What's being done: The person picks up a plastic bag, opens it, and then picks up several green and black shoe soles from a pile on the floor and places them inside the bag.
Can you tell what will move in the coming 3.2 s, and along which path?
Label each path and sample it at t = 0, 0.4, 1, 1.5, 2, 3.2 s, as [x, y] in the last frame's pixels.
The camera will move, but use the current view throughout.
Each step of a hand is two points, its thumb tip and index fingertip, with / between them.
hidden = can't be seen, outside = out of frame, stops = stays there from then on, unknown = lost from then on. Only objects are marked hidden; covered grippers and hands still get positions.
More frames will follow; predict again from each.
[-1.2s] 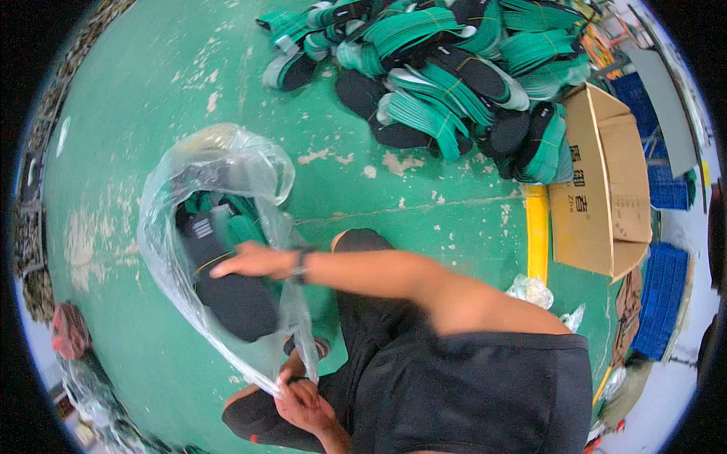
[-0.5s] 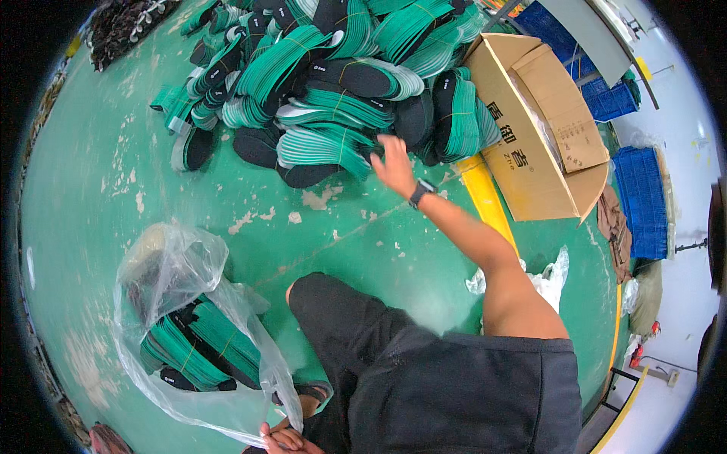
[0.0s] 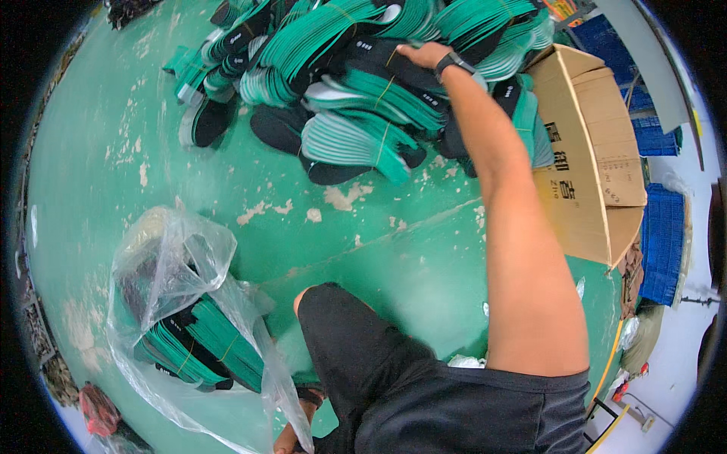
clear plastic bag: [191, 312] [190, 317] [179, 378] [174, 382] [170, 398] hidden
bundle of green and black shoe soles: [398, 68] [398, 69] [242, 361] [216, 363] [216, 363] hidden
left hand: outside/[285, 453] outside/[285, 446] outside/[280, 448] outside outside unknown
right hand: [397, 49]/[422, 50] [399, 67]/[423, 56] [250, 386]/[254, 348] [203, 306]/[196, 275] [192, 331]/[184, 309] unknown

